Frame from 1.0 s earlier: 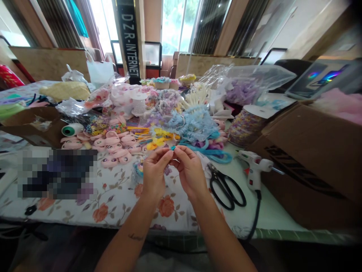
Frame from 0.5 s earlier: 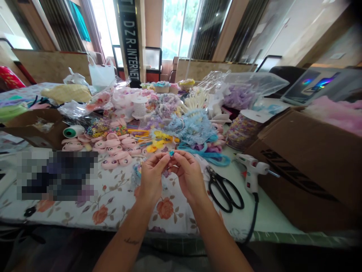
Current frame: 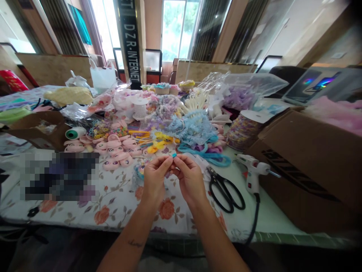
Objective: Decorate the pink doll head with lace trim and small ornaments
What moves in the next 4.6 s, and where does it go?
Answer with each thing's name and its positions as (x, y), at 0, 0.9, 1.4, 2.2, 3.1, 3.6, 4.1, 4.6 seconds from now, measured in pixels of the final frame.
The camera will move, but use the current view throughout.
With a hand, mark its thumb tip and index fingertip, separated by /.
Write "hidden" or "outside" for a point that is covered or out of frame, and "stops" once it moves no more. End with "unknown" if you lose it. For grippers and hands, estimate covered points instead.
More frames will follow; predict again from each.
small teal ornament: (174, 156) (154, 170) (159, 171) (162, 160) hidden hidden (161, 160) hidden
doll head with pastel blue lace trim: (140, 173) (146, 168) (148, 171) (162, 154) stops
left hand: (174, 157)/(173, 158) (149, 165)/(141, 164) (147, 169)/(142, 163) (157, 158)/(153, 157) (159, 161)/(157, 159) stops
right hand: (175, 157)/(176, 157) (156, 171)/(158, 173) (159, 172)/(161, 173) (163, 162)/(164, 162) (163, 161)/(164, 163) stops

